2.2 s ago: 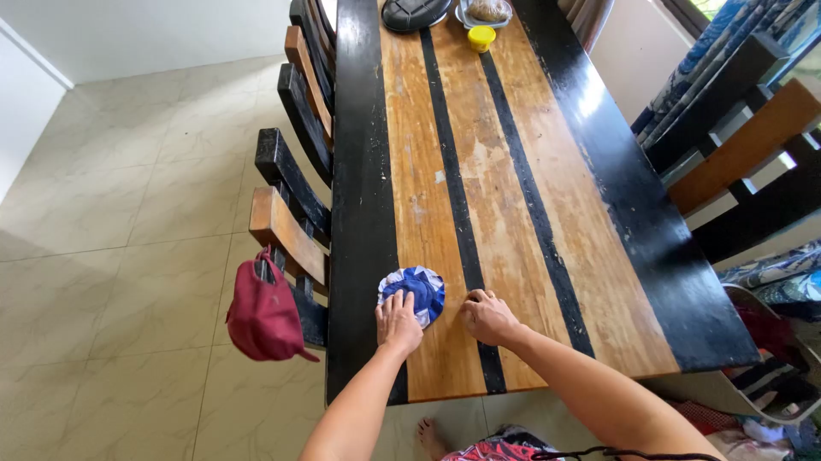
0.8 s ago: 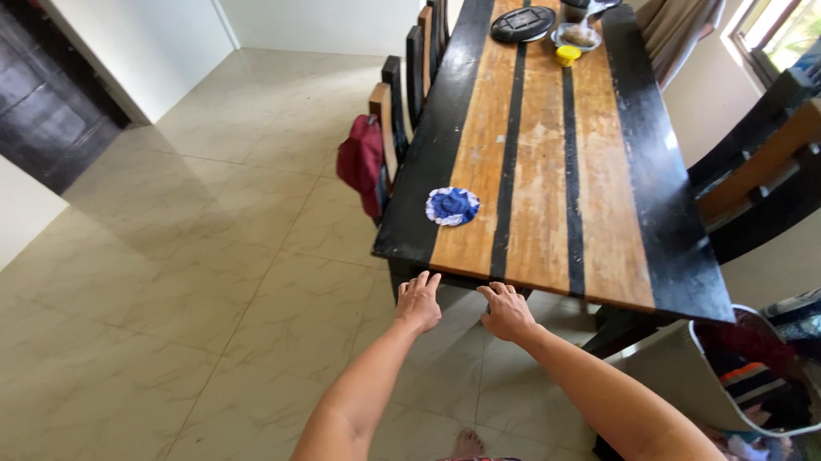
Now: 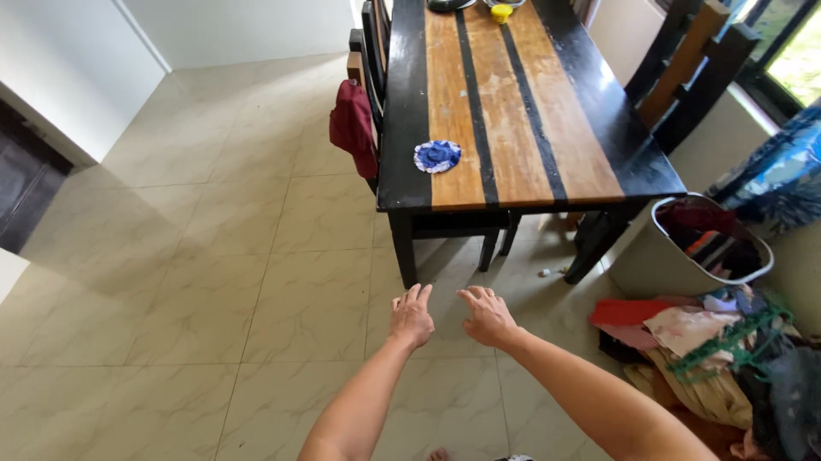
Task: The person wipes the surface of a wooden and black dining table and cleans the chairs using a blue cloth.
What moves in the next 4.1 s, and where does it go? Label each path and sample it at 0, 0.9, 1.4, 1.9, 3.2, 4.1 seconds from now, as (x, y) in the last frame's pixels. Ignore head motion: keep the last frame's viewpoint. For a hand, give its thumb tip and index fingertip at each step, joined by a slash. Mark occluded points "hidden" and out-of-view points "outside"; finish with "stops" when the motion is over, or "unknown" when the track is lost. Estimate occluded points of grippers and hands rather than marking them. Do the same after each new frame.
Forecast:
left hand: (423, 316)/(426, 284) (426, 320)/(433, 289) (413, 351)/(418, 317) (414, 363)/(417, 328) (406, 354)/(404, 319) (415, 369)/(415, 330)
right hand: (467, 322)/(459, 290) (493, 348)/(490, 312) (470, 372)/(466, 334) (472, 377)/(467, 339) (472, 366)/(472, 324) (470, 370)/(483, 324)

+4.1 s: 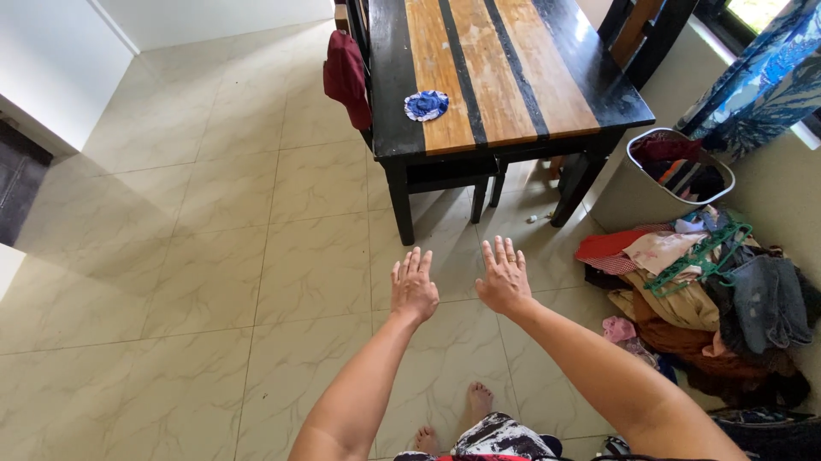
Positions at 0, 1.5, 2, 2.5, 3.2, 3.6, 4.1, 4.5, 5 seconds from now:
blue and white round cloth: (426, 105) (426, 105) (426, 105) (426, 105) (423, 117) (481, 107) (504, 107) (417, 110) (433, 97)
left hand: (428, 285)/(425, 251) (438, 188)/(434, 159) (437, 153)/(433, 128) (433, 115)/(433, 91) (428, 119)/(425, 106) (491, 116)/(490, 101) (513, 121)/(516, 106) (429, 121)/(425, 104) (444, 110)/(444, 92)
right hand: (479, 282)/(488, 240) (485, 200)/(492, 163) (488, 161)/(493, 126) (482, 120)/(492, 87) (495, 104)/(503, 76) (531, 100)/(537, 75) (530, 111)/(534, 90) (496, 121)/(499, 106) (483, 135)/(490, 121)

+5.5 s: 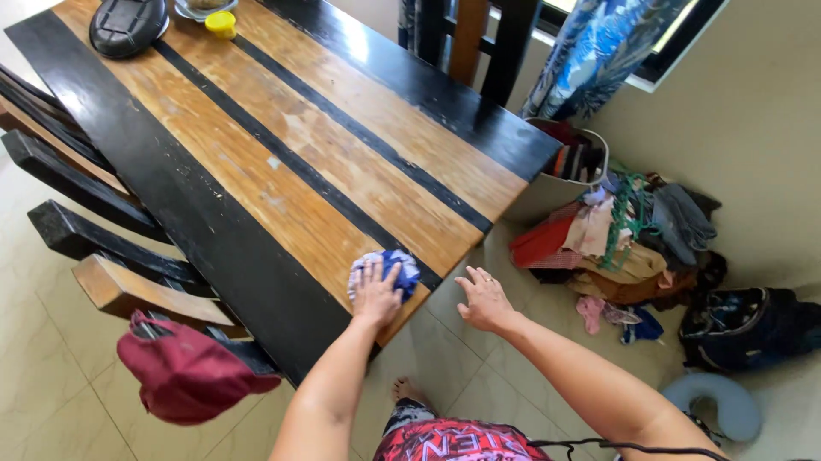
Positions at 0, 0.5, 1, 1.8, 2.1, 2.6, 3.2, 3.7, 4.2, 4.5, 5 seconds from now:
blue and white round cloth: (384, 278) (338, 308) (339, 305) (347, 322) (285, 275) (111, 206) (130, 231) (103, 255) (165, 309) (121, 264) (126, 242)
left hand: (401, 292)/(397, 262) (348, 334)/(345, 303) (351, 343)/(355, 320) (260, 283)/(279, 261) (251, 259)/(261, 209) (113, 214)/(104, 210) (151, 243)/(166, 214) (156, 286)/(147, 255) (200, 313)/(202, 300) (150, 262)/(157, 249) (151, 253)/(150, 230)
right hand: (460, 308)/(458, 278) (447, 341)/(442, 309) (369, 348)/(361, 317) (340, 288)/(344, 290) (331, 249)/(323, 247) (217, 256)/(228, 240) (162, 305)/(163, 269) (145, 260)/(176, 224) (134, 274)/(166, 238) (130, 264)/(165, 237) (129, 250)/(171, 222)

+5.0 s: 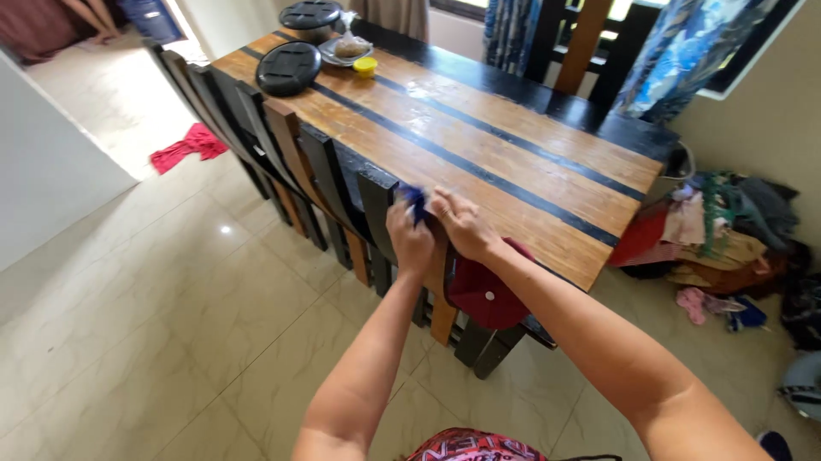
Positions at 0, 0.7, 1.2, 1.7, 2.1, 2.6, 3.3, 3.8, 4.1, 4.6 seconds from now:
blue and white round cloth: (410, 202) (404, 203) (418, 198) (424, 211) (390, 186) (380, 181) (441, 220) (435, 203) (418, 186) (397, 166)
left hand: (416, 215)/(413, 197) (445, 205)/(442, 189) (441, 204)/(437, 184) (366, 207)/(368, 169) (373, 215)/(370, 176) (344, 197)/(347, 153) (383, 208)/(381, 171) (374, 227)/(368, 192) (337, 234)/(330, 199) (301, 235)/(294, 201)
right hand: (437, 199)/(439, 187) (437, 197)/(440, 181) (436, 196)/(439, 171) (440, 224)/(434, 194) (407, 189)/(407, 171) (392, 191)/(389, 167) (463, 225)/(462, 217) (441, 214)/(450, 186) (415, 193)/(425, 169) (391, 172)/(393, 144)

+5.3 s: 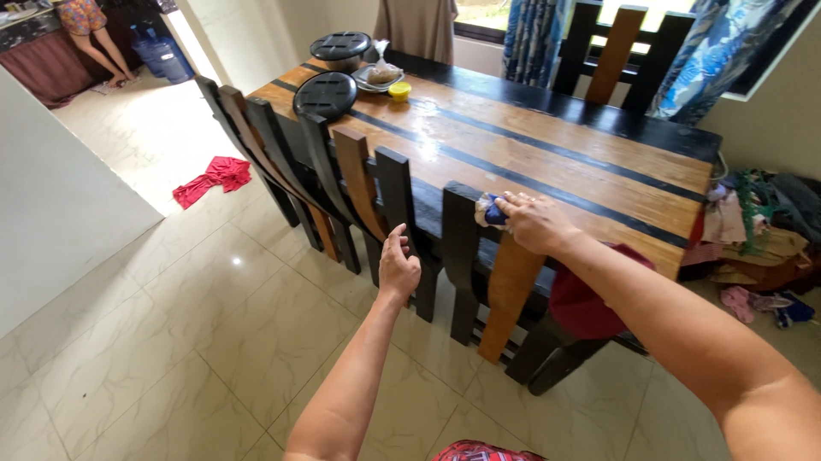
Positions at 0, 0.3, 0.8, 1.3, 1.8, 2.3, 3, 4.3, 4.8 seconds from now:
blue and white round cloth: (491, 211) (516, 224) (446, 254) (521, 247) (507, 268) (498, 280) (456, 236) (438, 270) (436, 200)
left hand: (409, 256)/(402, 225) (474, 248)/(474, 212) (460, 251)/(448, 265) (536, 244)/(516, 233) (513, 259)/(500, 257) (501, 274)/(490, 274) (459, 231)/(454, 226) (443, 266)/(439, 272) (443, 201)/(435, 194)
right hand: (509, 218)/(498, 195) (535, 240)/(524, 219) (530, 234)/(517, 223) (537, 224)/(525, 221) (542, 226)/(530, 225) (533, 226)/(527, 223) (473, 203)/(473, 203) stops

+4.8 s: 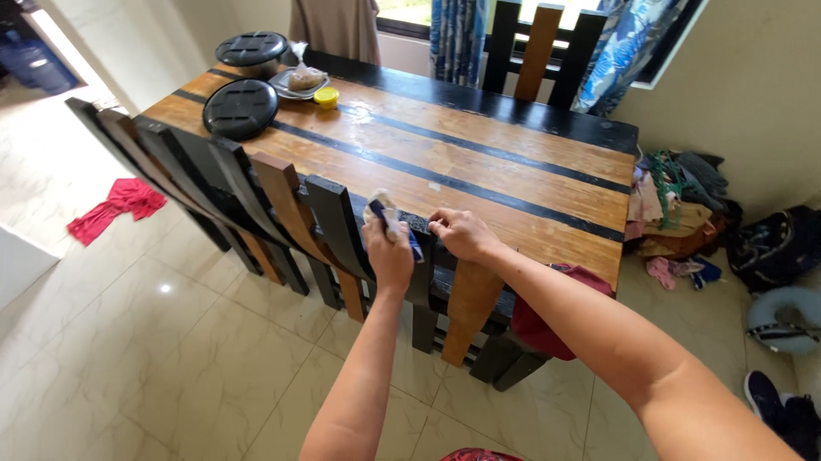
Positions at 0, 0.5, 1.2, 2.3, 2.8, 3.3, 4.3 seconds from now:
blue and white round cloth: (391, 222) (388, 269) (386, 240) (455, 221) (455, 229) (434, 187) (436, 250)
left hand: (400, 222)/(389, 214) (397, 270)/(376, 268) (384, 258)/(381, 238) (463, 241)/(465, 202) (448, 248)/(447, 213) (461, 209)/(468, 202) (438, 281)/(445, 258)
right hand: (431, 223)/(430, 220) (437, 236)/(435, 224) (429, 205)/(447, 216) (505, 177)/(485, 190) (492, 174)/(474, 185) (494, 176)/(481, 181) (478, 182)/(470, 191)

